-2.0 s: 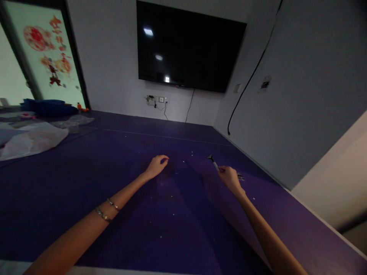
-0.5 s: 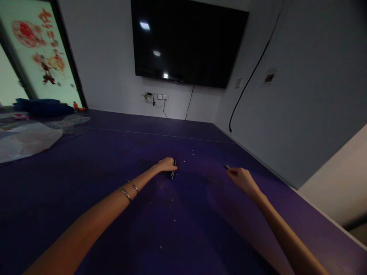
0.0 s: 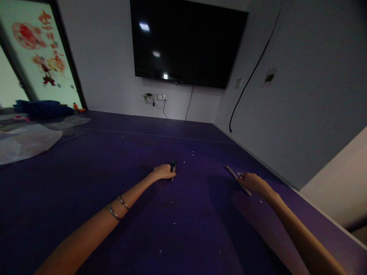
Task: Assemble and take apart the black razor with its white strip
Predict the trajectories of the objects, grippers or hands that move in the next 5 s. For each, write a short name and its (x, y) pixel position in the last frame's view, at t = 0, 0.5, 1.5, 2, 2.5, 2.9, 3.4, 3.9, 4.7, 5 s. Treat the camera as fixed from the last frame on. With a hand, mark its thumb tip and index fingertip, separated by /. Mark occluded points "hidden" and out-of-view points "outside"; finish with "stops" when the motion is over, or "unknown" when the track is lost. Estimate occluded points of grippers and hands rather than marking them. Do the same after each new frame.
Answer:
white toothbrush-like strip: (239, 180) (235, 180) (186, 175) stops
pack of spare razor blades: (240, 174) (240, 174) (240, 174) (240, 174) (233, 172) (229, 170) (196, 168) (192, 169) stops
left hand: (176, 174)/(169, 176) (176, 174)/(172, 178) (170, 165)/(168, 171) (169, 165)/(166, 172) (169, 165)/(166, 172) (169, 165)/(166, 171) (169, 166)/(166, 172) (170, 166)/(167, 173) (170, 166)/(167, 173) (167, 162)/(166, 168)
right hand: (237, 179)/(241, 183) (235, 180)/(238, 186) (187, 173)/(191, 176) (243, 176)/(234, 168) unknown

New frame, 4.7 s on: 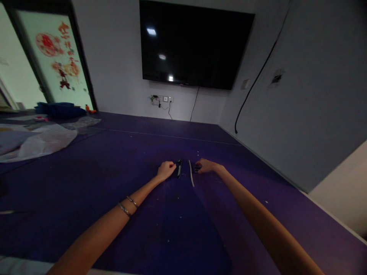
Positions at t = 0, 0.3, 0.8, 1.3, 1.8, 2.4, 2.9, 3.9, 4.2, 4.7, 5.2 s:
black and silver razor handle: (179, 170) (179, 170) (179, 170) (179, 170) (180, 169) (180, 169) (170, 159) (163, 164) (163, 164) (163, 163) (169, 159)
black razor head: (179, 161) (179, 161) (179, 161) (179, 161) (181, 160) (180, 159) (171, 154) (168, 159) (168, 159) (167, 157) (173, 153)
left hand: (176, 165)/(173, 171) (173, 161)/(172, 166) (166, 164)/(165, 161) (166, 164)/(165, 161) (182, 165)/(178, 166) (182, 164)/(180, 165) (171, 154)/(172, 156) (168, 158)/(167, 160) (167, 158)/(167, 161) (168, 155)/(166, 160) (172, 155)/(171, 163)
right hand: (199, 172)/(195, 167) (205, 166)/(202, 160) (211, 171)/(210, 166) stops

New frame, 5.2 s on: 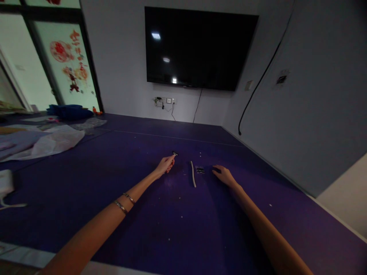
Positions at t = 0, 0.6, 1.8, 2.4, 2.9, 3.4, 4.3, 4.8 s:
black and silver razor handle: (171, 160) (179, 166) (168, 157) (168, 157) (173, 161) (181, 163) (183, 165) (184, 165)
white toothbrush-like strip: (193, 174) (193, 174) (193, 174) (193, 174) (193, 173) (200, 154) (197, 158) (198, 158)
black razor head: (175, 154) (183, 158) hidden hidden hidden hidden hidden hidden
left hand: (174, 155)/(173, 164) (181, 163)/(181, 170) (170, 149)/(173, 157) (171, 150)/(174, 157) (176, 157)/(178, 158) (186, 162)/(182, 159) (189, 165)/(185, 162) (189, 166)/(185, 163)
right hand: (213, 170)/(212, 166) (187, 159)/(184, 158) (176, 162)/(174, 162) (188, 161)/(191, 165) (192, 174)/(194, 175) (208, 159)/(205, 162) stops

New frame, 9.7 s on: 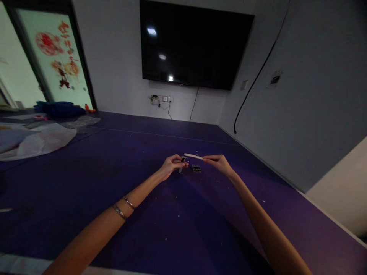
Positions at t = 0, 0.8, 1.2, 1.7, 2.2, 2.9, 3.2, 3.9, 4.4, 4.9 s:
white toothbrush-like strip: (196, 157) (193, 157) (193, 158) (196, 153) (201, 148) (195, 164) (194, 165) stops
left hand: (186, 165)/(183, 161) (186, 166)/(183, 163) (186, 167)/(184, 163) (184, 165)/(182, 162) (181, 158)/(183, 159) (182, 161)/(183, 160) stops
right hand: (204, 160)/(202, 158) (204, 159)/(201, 157) (204, 159)/(201, 157) (205, 159)/(201, 154) (203, 157)/(201, 153) (198, 172)/(197, 166) (197, 174)/(195, 167) (193, 177)/(193, 169) stops

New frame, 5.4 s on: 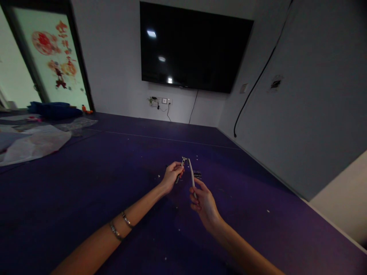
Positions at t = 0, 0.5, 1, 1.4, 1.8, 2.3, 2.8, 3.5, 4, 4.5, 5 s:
white toothbrush-like strip: (193, 177) (193, 177) (195, 174) (196, 177) (198, 176) (195, 178) (194, 181) (195, 177) (210, 151) (206, 160) (203, 166)
right hand: (194, 188)/(193, 177) (194, 189)/(193, 178) (194, 188)/(195, 178) (195, 191)/(195, 180) (196, 190)/(196, 180) (194, 191)/(195, 180) (193, 190)/(194, 180) (195, 189)/(196, 179) (213, 161)/(208, 161) (213, 161)/(214, 173) (207, 164)/(212, 177)

